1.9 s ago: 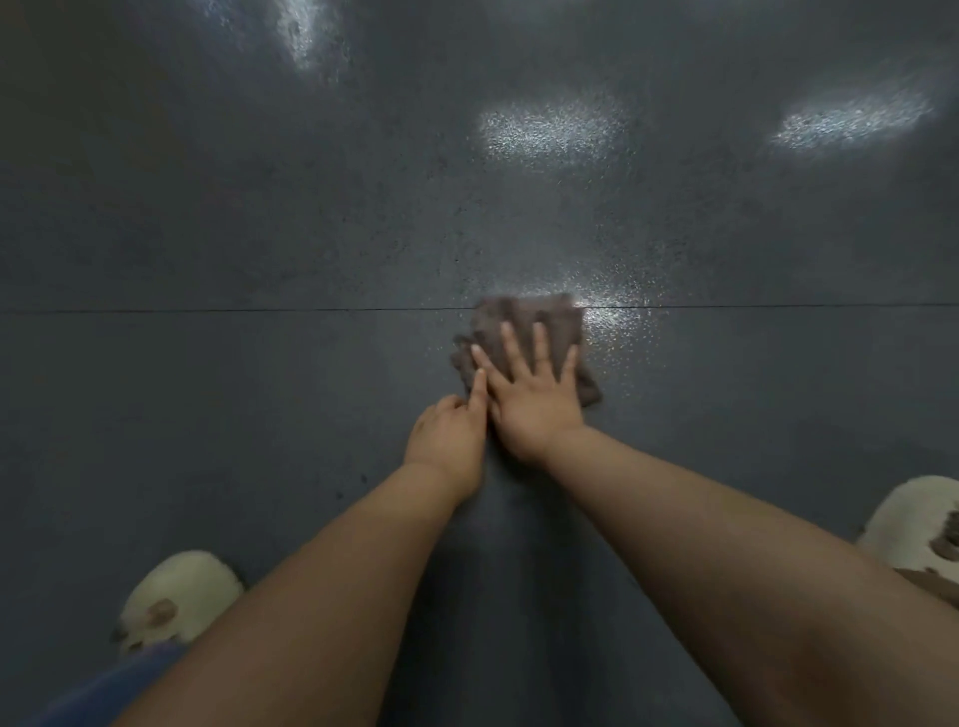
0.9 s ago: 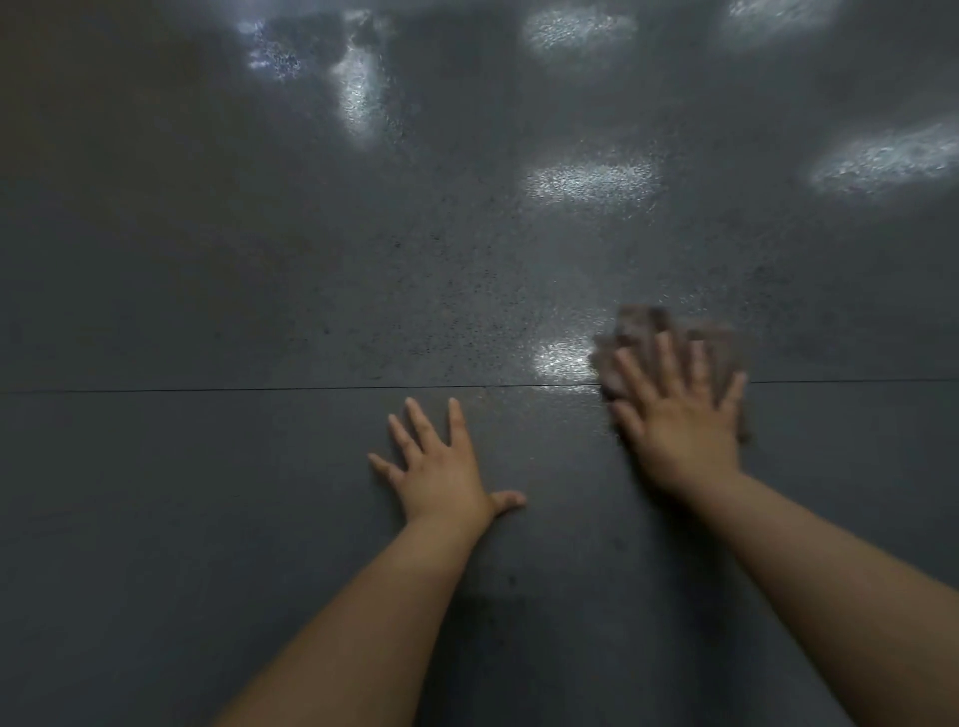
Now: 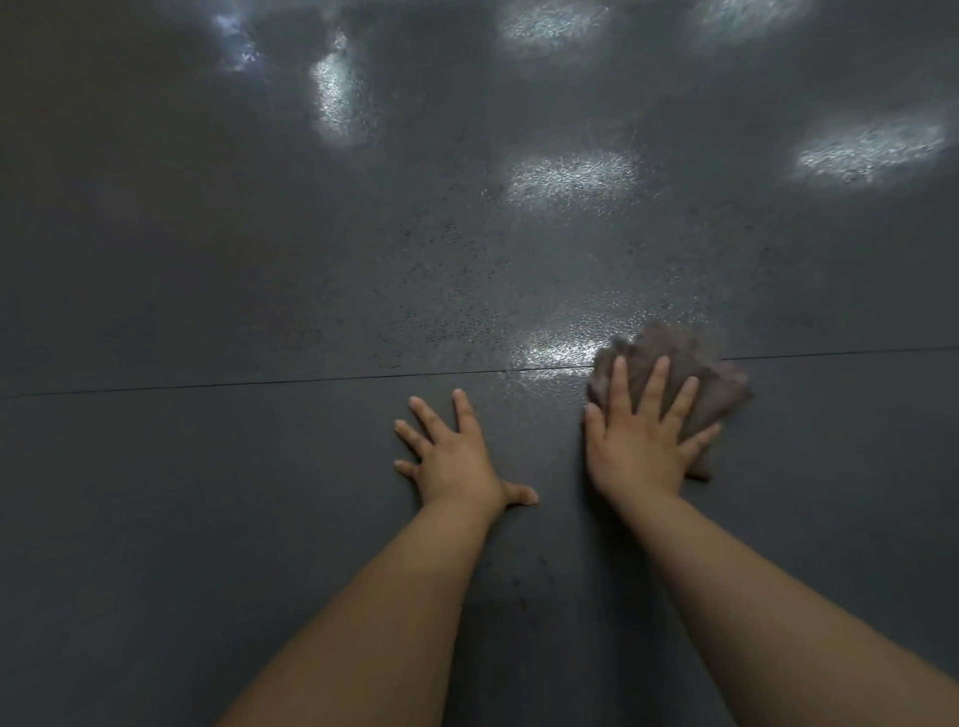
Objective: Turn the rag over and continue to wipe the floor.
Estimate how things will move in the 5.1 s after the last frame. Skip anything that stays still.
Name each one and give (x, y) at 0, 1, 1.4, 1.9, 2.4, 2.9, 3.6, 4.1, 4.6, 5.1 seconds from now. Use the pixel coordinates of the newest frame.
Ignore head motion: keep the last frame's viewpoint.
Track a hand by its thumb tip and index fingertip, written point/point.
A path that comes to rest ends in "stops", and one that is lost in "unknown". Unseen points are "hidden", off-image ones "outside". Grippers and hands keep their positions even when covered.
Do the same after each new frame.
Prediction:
brown rag: (668, 393) (434, 504) (394, 670) (424, 519) (456, 442) (273, 391) (198, 371) (90, 410) (122, 505) (213, 475)
left hand: (535, 493)/(452, 385) (473, 566)/(472, 510) (443, 704)/(450, 616) (449, 574)/(452, 452) (515, 473)/(499, 402) (315, 381)/(295, 332) (246, 350)/(222, 310) (129, 384)/(89, 353) (165, 456)/(119, 443) (263, 463)/(232, 414)
right hand: (585, 402)/(615, 353) (576, 604)/(561, 544) (606, 695)/(588, 585) (526, 509)/(529, 455) (479, 415)/(484, 384) (351, 420)/(368, 377) (272, 426)/(287, 366) (275, 430)/(291, 370) (339, 448)/(358, 419) (351, 481)/(365, 426)

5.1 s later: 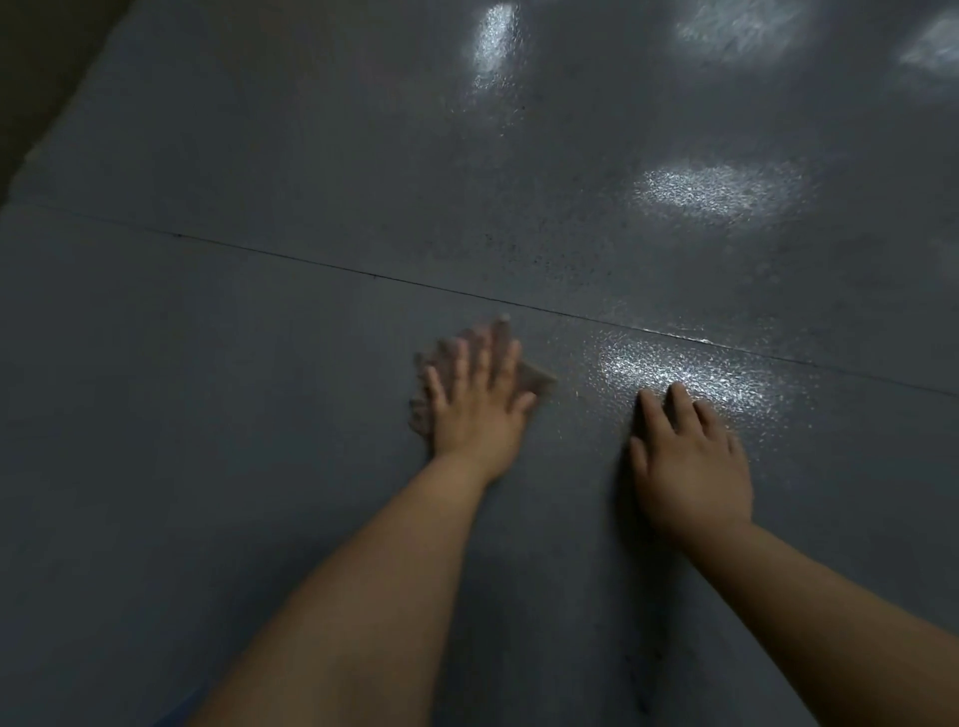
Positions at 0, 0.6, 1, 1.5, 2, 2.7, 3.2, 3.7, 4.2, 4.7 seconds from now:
brown rag: (477, 385) (512, 484) (381, 439) (518, 516) (450, 484) (681, 510) (844, 544) outside outside (914, 609)
left hand: (527, 388)/(507, 332) (575, 498)/(526, 455) (423, 413)/(373, 382) (583, 516)/(531, 467) (504, 473)/(450, 426) (740, 534)/(728, 459) (940, 612)/(932, 524) outside outside (876, 669)/(808, 566)
right hand: (633, 432)/(647, 381) (647, 464)/(656, 415) (629, 481)/(646, 423) (686, 498)/(695, 440) (703, 512)/(716, 447) (871, 553)/(868, 502) (958, 561)/(946, 509) outside outside outside/(940, 553)

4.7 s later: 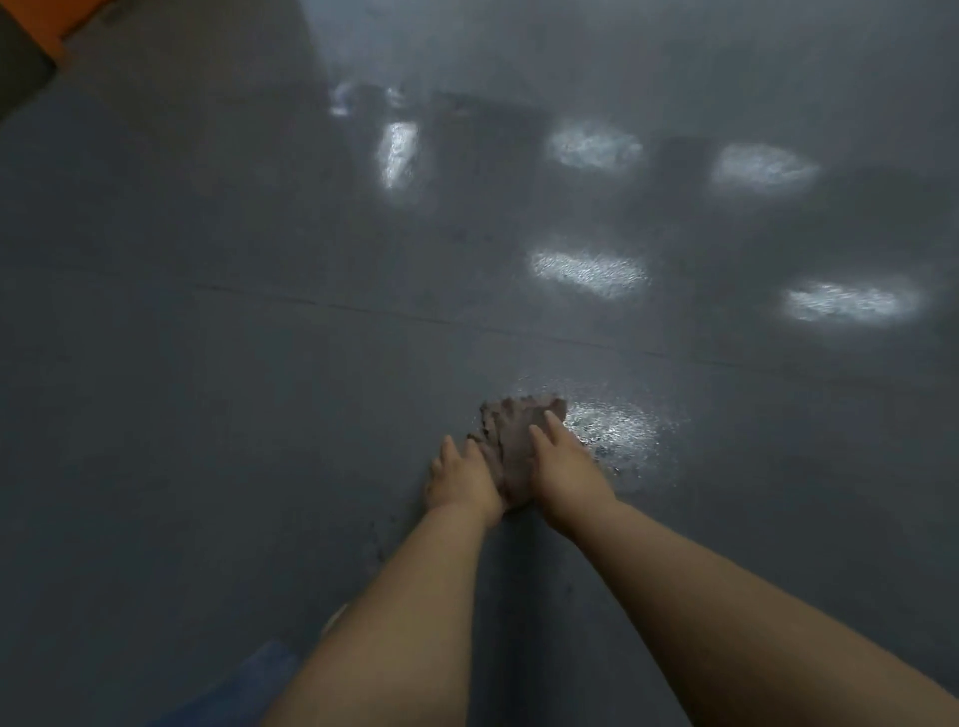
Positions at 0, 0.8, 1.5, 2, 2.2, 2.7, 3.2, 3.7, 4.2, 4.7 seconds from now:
brown rag: (515, 445) (644, 386) (639, 454) (681, 483) (668, 489) (591, 412) (816, 402) (704, 499) (905, 475) (888, 509)
left hand: (491, 480)/(470, 435) (513, 482)/(474, 431) (586, 503)/(553, 439) (627, 545)/(578, 455) (628, 545)/(580, 455) (624, 543)/(567, 449) (622, 531)/(604, 451) (705, 523)/(689, 465) (761, 586)/(738, 486) (765, 591)/(736, 486)
right hand: (538, 451)/(533, 415) (608, 396)/(620, 359) (608, 478)/(599, 438) (649, 520)/(643, 482) (663, 529)/(643, 496) (566, 440)/(550, 404) (775, 409)/(785, 378) (703, 564)/(673, 529) (850, 477)/(872, 447) (855, 533)/(846, 489)

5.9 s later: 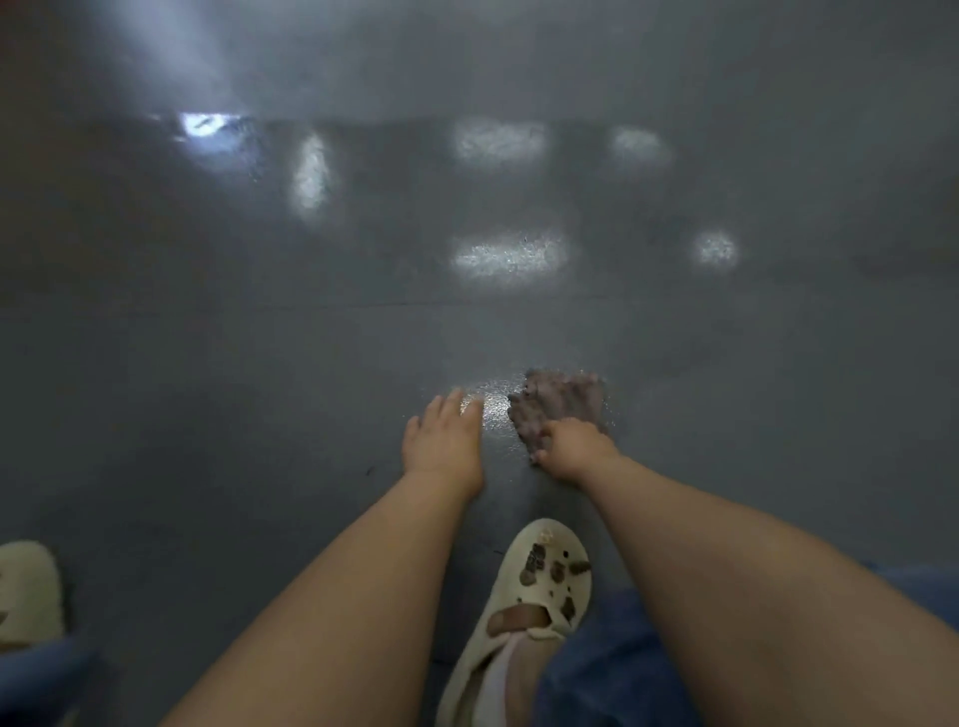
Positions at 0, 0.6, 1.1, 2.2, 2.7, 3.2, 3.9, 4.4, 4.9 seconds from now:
brown rag: (557, 411) (549, 421) (559, 407) (572, 415) (609, 364) (691, 378) (717, 356) (701, 285) (748, 424)
left hand: (461, 447)/(475, 381) (472, 429)/(488, 344) (542, 439)/(544, 392) (626, 425)/(595, 382) (649, 376)/(636, 343) (717, 403)/(719, 382) (751, 388)/(761, 363) (747, 293)/(737, 266) (789, 460)/(790, 436)
right hand: (539, 448)/(543, 432) (546, 441)/(564, 405) (594, 445)/(595, 432) (667, 416)/(677, 409) (740, 412)/(754, 395) (755, 410)/(767, 398) (781, 415)/(784, 406) (765, 439)/(778, 408) (850, 450)/(855, 430)

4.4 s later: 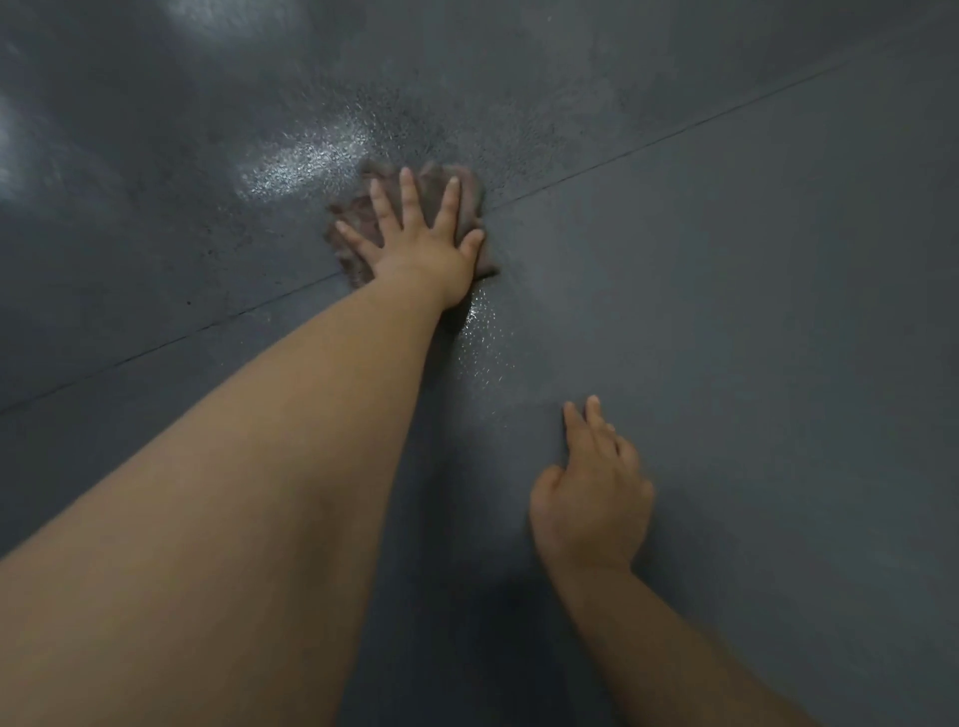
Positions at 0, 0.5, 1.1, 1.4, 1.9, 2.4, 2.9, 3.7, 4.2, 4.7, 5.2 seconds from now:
brown rag: (412, 228) (532, 450) (209, 595) (457, 573) (194, 704) outside outside (282, 696) (461, 701) outside outside
left hand: (482, 223)/(458, 174) (593, 504)/(593, 444) (281, 569)/(224, 515) (534, 616)/(521, 527) (269, 706)/(226, 629) outside/(443, 693) outside (354, 709)/(308, 630) outside/(528, 668) outside outside
right hand: (557, 475)/(567, 408) (667, 464)/(669, 418) (557, 563)/(574, 493) (574, 551)/(584, 497) (456, 659)/(488, 580) (465, 660)/(484, 585) (457, 679)/(479, 603) (537, 660)/(538, 625) (532, 663)/(541, 613) outside/(332, 713) outside/(321, 719)

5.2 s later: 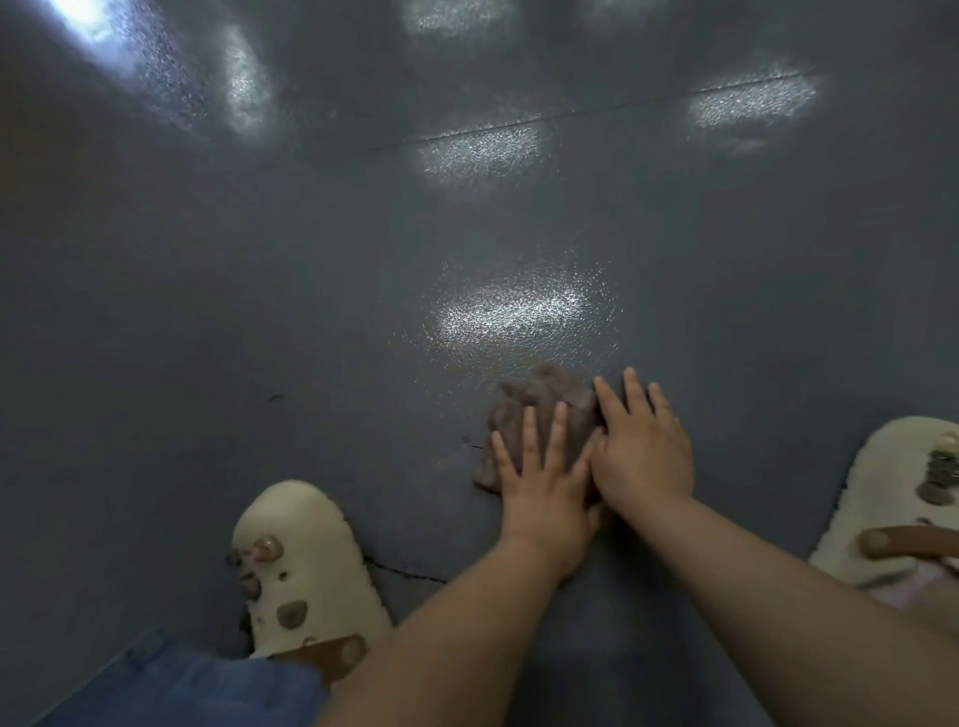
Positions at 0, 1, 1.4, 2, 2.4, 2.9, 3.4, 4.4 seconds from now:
brown rag: (542, 435) (444, 546) (442, 524) (470, 444) (282, 519) (314, 413) (260, 413) (235, 398)
left hand: (609, 496)/(593, 438) (409, 537)/(403, 424) (420, 570)/(416, 430) (300, 531)/(317, 455) (208, 524)/(211, 452) (146, 528)/(115, 446) (112, 562)/(82, 446) (84, 563)/(65, 454)
right hand: (600, 423)/(599, 366) (495, 571)/(485, 506) (458, 532)/(459, 462) (436, 454)/(478, 406) (250, 584)/(268, 535) (270, 431)/(295, 380) (222, 435)/(254, 383) (195, 406)/(221, 358)

